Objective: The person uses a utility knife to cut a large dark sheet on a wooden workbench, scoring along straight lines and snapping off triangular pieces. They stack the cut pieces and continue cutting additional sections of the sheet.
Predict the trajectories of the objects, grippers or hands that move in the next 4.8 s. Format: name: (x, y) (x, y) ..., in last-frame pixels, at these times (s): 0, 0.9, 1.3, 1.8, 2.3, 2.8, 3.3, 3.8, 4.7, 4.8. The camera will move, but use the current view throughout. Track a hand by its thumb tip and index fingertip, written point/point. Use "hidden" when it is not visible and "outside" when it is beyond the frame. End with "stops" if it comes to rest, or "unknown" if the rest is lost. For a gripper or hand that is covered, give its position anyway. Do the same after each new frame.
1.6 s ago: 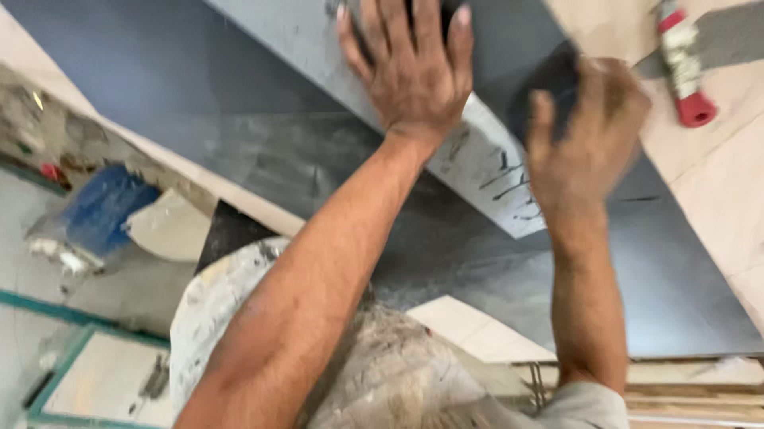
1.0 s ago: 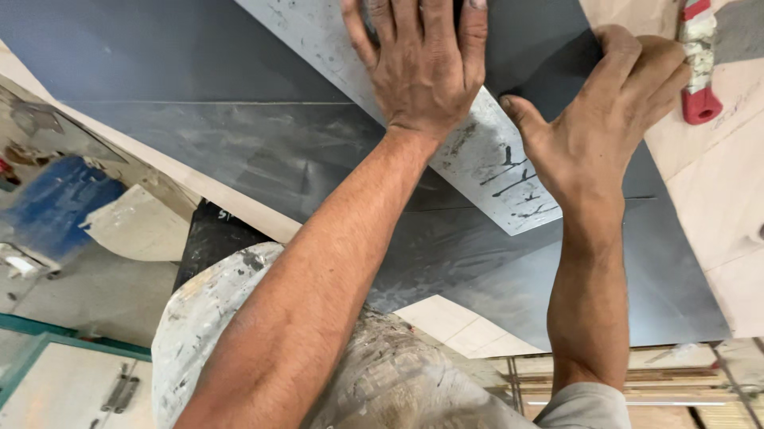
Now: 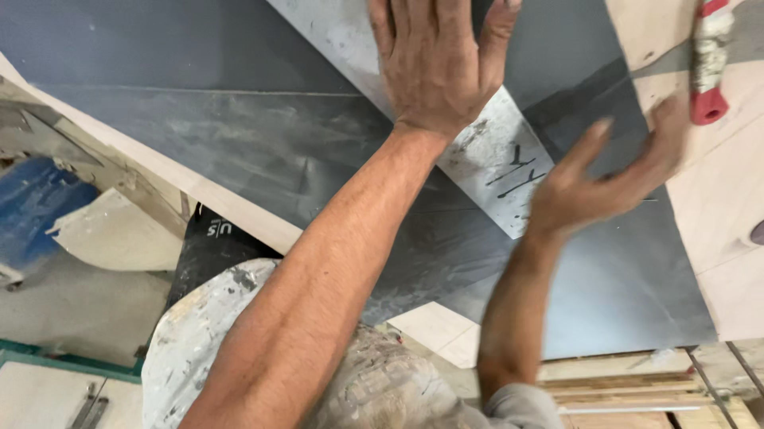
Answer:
long metal ruler: (346, 42) outside outside outside outside outside hidden hidden hidden hidden
right hand: (594, 119)/(649, 103) (479, 125)/(522, 117) (395, 160)/(472, 134) (393, 152)/(466, 131) (322, 161)/(388, 140) (366, 148)/(426, 105) outside (295, 16)/outside (248, 112)/(309, 109) (252, 112)/(310, 111)

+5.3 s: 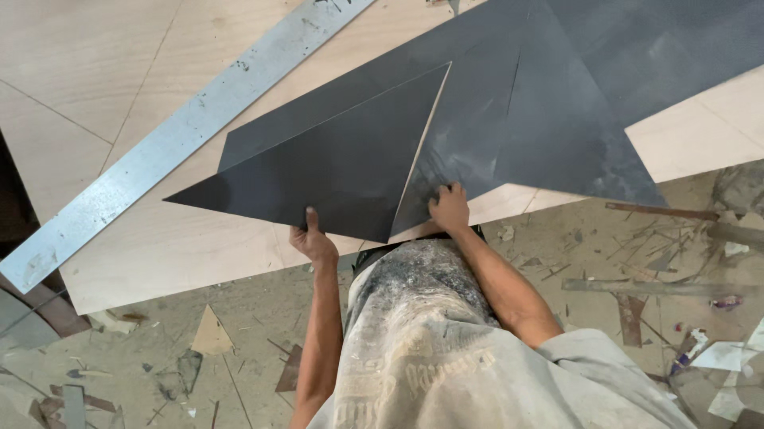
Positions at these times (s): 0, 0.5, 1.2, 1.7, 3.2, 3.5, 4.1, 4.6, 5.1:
dark triangular piece: (334, 167) (308, 132) (267, 230) (43, 397) outside outside outside outside outside
left hand: (309, 207)/(308, 203) (234, 222)/(227, 208) (255, 286)/(224, 297) (175, 393)/(178, 383) outside outside outside outside outside
right hand: (429, 196)/(435, 185) (442, 129)/(413, 139) (345, 175)/(333, 165) (163, 234)/(152, 251) outside outside outside outside outside

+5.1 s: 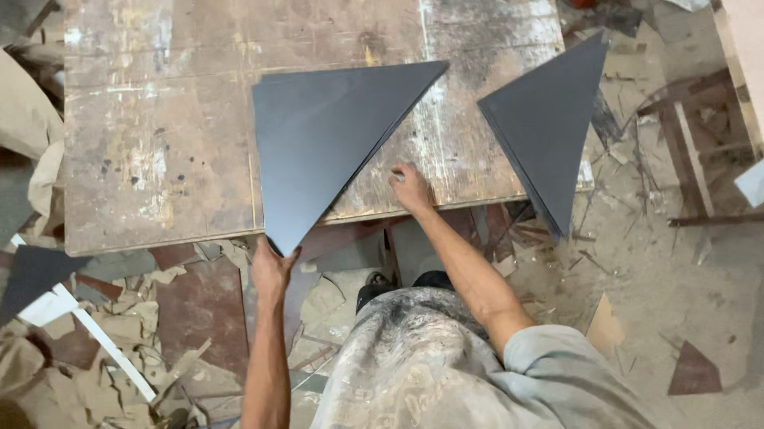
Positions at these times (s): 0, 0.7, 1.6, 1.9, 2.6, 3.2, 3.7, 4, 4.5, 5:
dark triangular piece: (328, 133) (338, 238) (365, 264) (390, 271) (398, 283) (420, 275) (393, 244) (335, 160) (326, 136) (406, 99)
stack of dark triangular pieces: (334, 138) (344, 228) (369, 252) (393, 264) (398, 280) (420, 274) (395, 243) (340, 162) (336, 147) (410, 110)
left hand: (300, 250)/(270, 242) (339, 361)/(289, 349) (273, 293)/(275, 261) (321, 270)/(322, 263) (336, 252)/(334, 252) (332, 299)/(316, 277) (324, 333)/(292, 294) (303, 248)/(269, 211) (292, 229)/(253, 191) (454, 257)/(435, 233)
right hand: (389, 178)/(392, 167) (382, 217)/(380, 216) (421, 252)/(406, 243) (441, 278)/(441, 278) (427, 245)/(437, 233) (446, 244)/(455, 231) (400, 203)/(402, 180) (376, 128)/(385, 102) (527, 289)/(527, 289) (641, 405)/(634, 411)

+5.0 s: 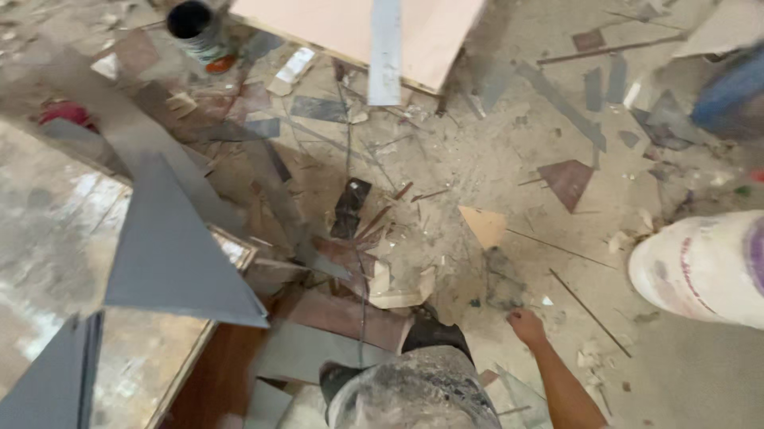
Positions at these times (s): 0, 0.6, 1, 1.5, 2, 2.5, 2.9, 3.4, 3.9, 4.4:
left hand: (270, 387)/(242, 386) (378, 215)/(366, 226) (505, 78)/(494, 78) (511, 27)/(496, 37) outside outside outside outside outside outside
right hand: (499, 307)/(506, 311) (540, 221)/(538, 229) (637, 159)/(630, 164) outside outside outside outside outside outside outside

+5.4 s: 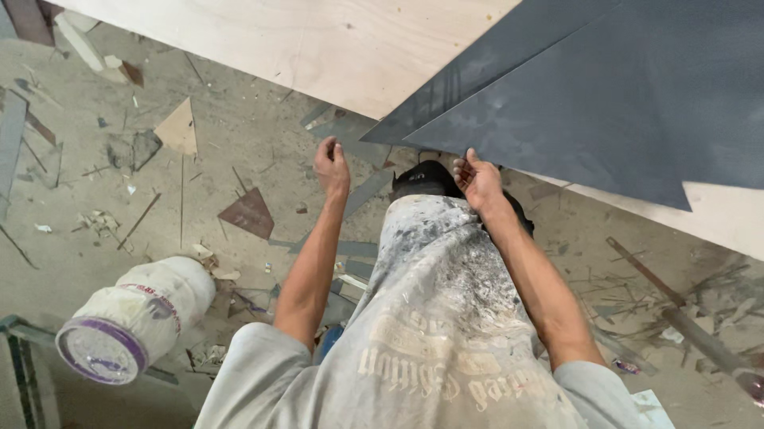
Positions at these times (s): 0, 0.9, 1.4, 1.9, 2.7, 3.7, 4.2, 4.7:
smudged dark triangular piece: (573, 119) (544, 100) (530, 96) (515, 97) (507, 106) (519, 101) (517, 101) (513, 105)
left hand: (339, 135)/(334, 128) (393, 149)/(382, 111) (379, 144)/(371, 120) (374, 141)/(369, 120) (367, 143)/(367, 128) (368, 143)/(372, 123) (365, 141)/(369, 124) (359, 143)/(360, 134)
right hand: (469, 142)/(463, 153) (490, 149)/(521, 114) (480, 158)/(502, 122) (483, 155)/(502, 123) (574, 175)/(613, 165) (596, 164)/(652, 156) (593, 166)/(646, 158) (594, 168)/(642, 167)

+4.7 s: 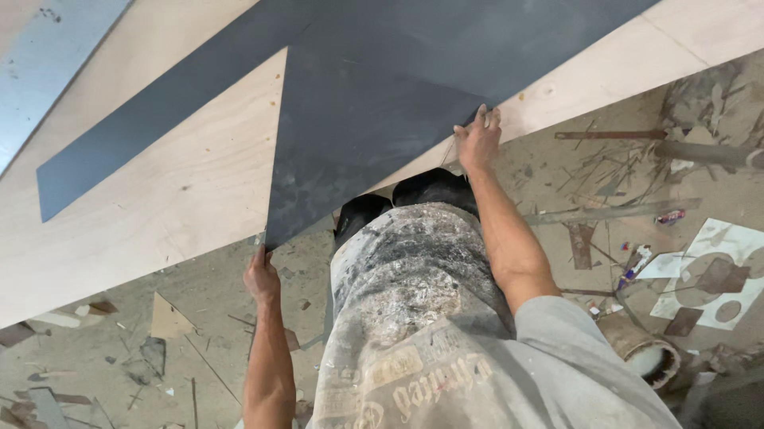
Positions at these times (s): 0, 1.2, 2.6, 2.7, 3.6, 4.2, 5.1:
red utility knife with taped handle: hidden hidden hidden hidden outside outside (313, 53)
smudged dark triangular piece: (350, 133) (350, 132) (348, 133) (348, 132) (328, 157) stops
left hand: (268, 248)/(263, 240) (265, 252)/(261, 233) (267, 247)/(263, 238) (269, 247)/(261, 239) (370, 138)/(307, 100) (375, 140)/(316, 91) (367, 132)/(322, 76)
right hand: (453, 125)/(485, 97) (449, 118)/(482, 92) (452, 119)/(480, 93) (452, 120)/(481, 94) (453, 129)/(471, 123) outside (314, 53)/(335, 60)

